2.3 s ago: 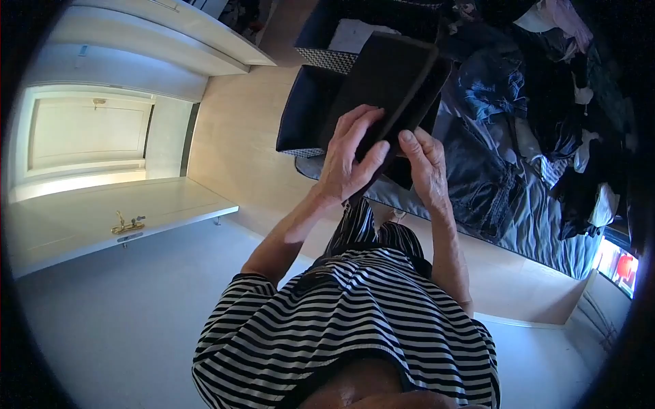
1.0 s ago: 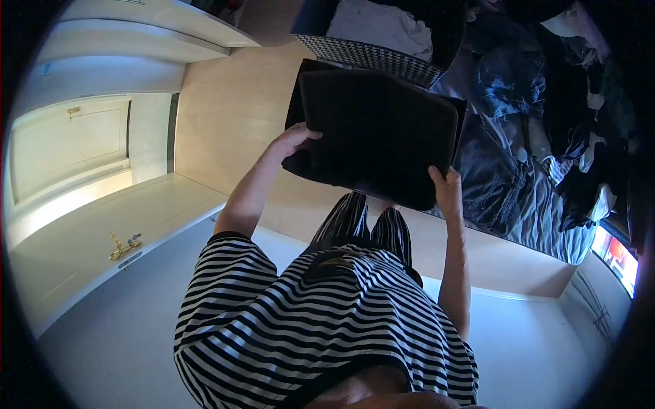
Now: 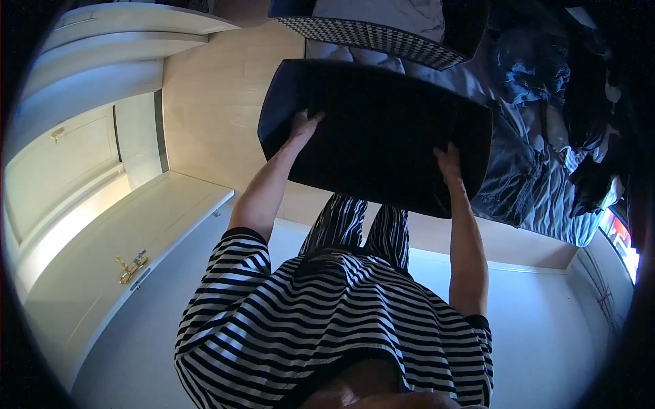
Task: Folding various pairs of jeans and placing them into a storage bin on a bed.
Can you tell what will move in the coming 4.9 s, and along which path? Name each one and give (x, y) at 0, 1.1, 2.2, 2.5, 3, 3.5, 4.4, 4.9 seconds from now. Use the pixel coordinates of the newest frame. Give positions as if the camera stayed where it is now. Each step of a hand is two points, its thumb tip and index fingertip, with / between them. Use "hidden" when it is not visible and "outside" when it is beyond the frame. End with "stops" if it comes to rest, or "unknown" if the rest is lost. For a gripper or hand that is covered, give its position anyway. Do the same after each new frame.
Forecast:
houndstooth storage bin with black lining: (375, 136) (375, 136) (361, 100) (369, 109) (353, 97) (369, 113) stops
folded dark grey jeans: (507, 174) (507, 174) (507, 174) (507, 174) (507, 174) (507, 174) (525, 194) (453, 202)
left hand: (324, 113)/(313, 110) (344, 147)/(352, 116) (252, 97)/(250, 90) (258, 107)/(252, 92) (327, 134)/(333, 114) (489, 209)/(495, 194) (510, 177)/(504, 164) (376, 177)/(365, 149)
right hand: (431, 147)/(440, 141) (417, 157)/(417, 136) (455, 132)/(457, 135) (454, 135)/(456, 132) (464, 160)/(481, 147) (520, 201)/(527, 200) (543, 202)/(539, 193) (543, 185)/(535, 167)

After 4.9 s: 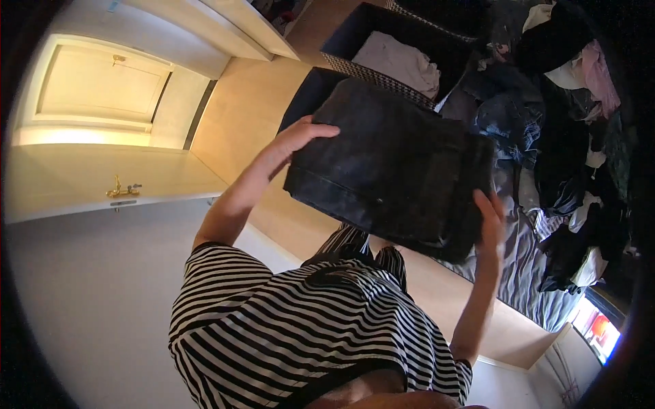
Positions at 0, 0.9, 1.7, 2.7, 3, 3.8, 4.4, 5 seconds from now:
folded dark grey jeans: (389, 169) (370, 155) (367, 148) (367, 137) (367, 137) (367, 137) (367, 137) hidden
blue denim jeans: (509, 110) (509, 110) (509, 110) (509, 110) (509, 110) (508, 184) (489, 220) (458, 284)
left hand: (340, 131)/(342, 126) (337, 127)/(329, 123) (353, 121)/(354, 104) (354, 146)/(357, 142) (392, 174)/(396, 169) (468, 238)/(458, 203) (440, 282)/(440, 271) (375, 353)/(382, 324)
right hand: (480, 193)/(478, 186) (418, 172)/(423, 175) (399, 147)/(411, 133) (426, 178)/(419, 176) (509, 161)/(504, 163) (440, 262)/(443, 249) (426, 303)/(432, 289) (487, 251)/(512, 228)

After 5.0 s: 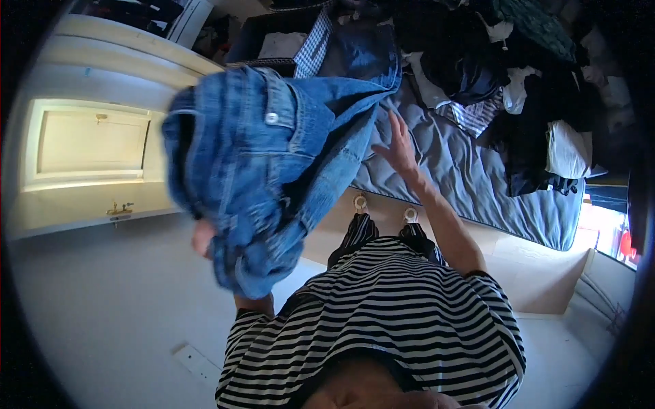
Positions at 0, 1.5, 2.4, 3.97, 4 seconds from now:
blue denim jeans: (281, 148) (449, 156) (428, 161) (406, 179) (407, 178)
left hand: (216, 215)/(224, 193) (347, 137)/(350, 125) (314, 161)/(311, 152) (308, 210)/(304, 201) (310, 209)/(305, 199)
right hand: (378, 147)/(391, 114) (432, 190)/(431, 167) (450, 215)/(449, 213) (464, 254)/(465, 250) (466, 253)/(467, 250)

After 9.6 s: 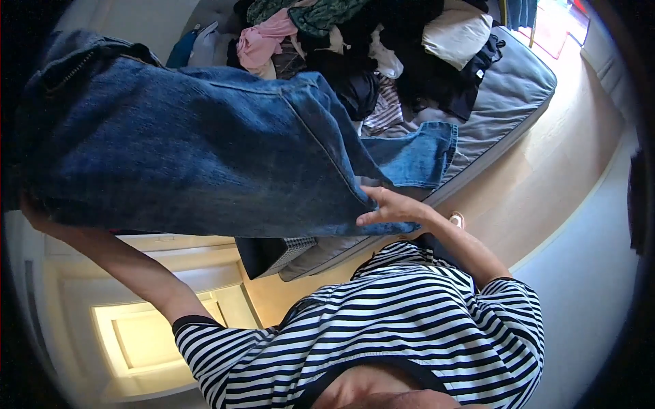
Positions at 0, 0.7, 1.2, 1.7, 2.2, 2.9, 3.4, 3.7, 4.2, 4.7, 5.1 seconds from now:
blue denim jeans: (246, 153) (261, 155) (305, 142) (392, 170) (383, 179) (374, 185) (383, 173) (392, 172) (384, 174) (381, 174) (391, 176)
left hand: (43, 198)/(41, 186) (31, 220)/(28, 205) (174, 239)/(174, 221) (337, 237)/(341, 239) (324, 213)/(321, 219) (311, 215)/(313, 216) (317, 219)/(324, 223) (322, 223)/(326, 226) (311, 218)/(315, 221) (302, 219)/(304, 222) (312, 225)/(313, 228)
right hand: (358, 222)/(349, 197) (396, 178)/(392, 169) (459, 24)/(456, 22) (410, 119)/(402, 110) (360, 160)/(357, 151) (348, 155)/(355, 152) (391, 168)/(398, 174) (411, 169)/(418, 180) (399, 172)/(404, 182) (398, 175)/(397, 182) (396, 181)/(401, 193)

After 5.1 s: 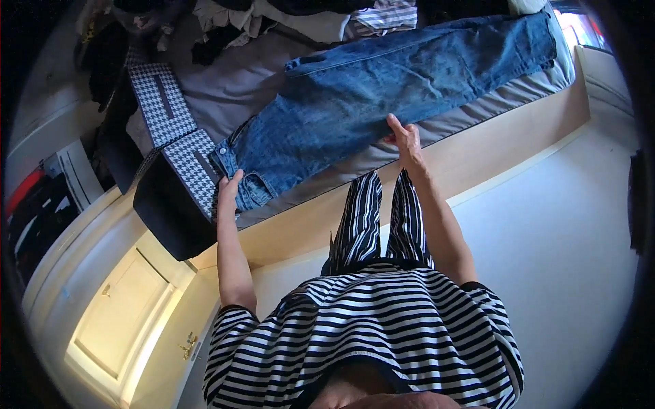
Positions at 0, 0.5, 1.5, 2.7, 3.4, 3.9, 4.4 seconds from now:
blue denim jeans: (368, 97) (388, 87) (475, 55) (460, 64) stops
cream garment: (527, 6) (527, 6) (527, 6) (527, 6) (527, 6) outside outside
left hand: (242, 169)/(241, 169) (275, 139)/(263, 123) (470, 78)/(466, 63) (513, 21)/(499, 9) outside outside unknown
right hand: (391, 116)/(390, 130) (432, 128)/(426, 135) (544, 73)/(548, 71) (553, 56)/(549, 48) (532, 5)/outside outside outside

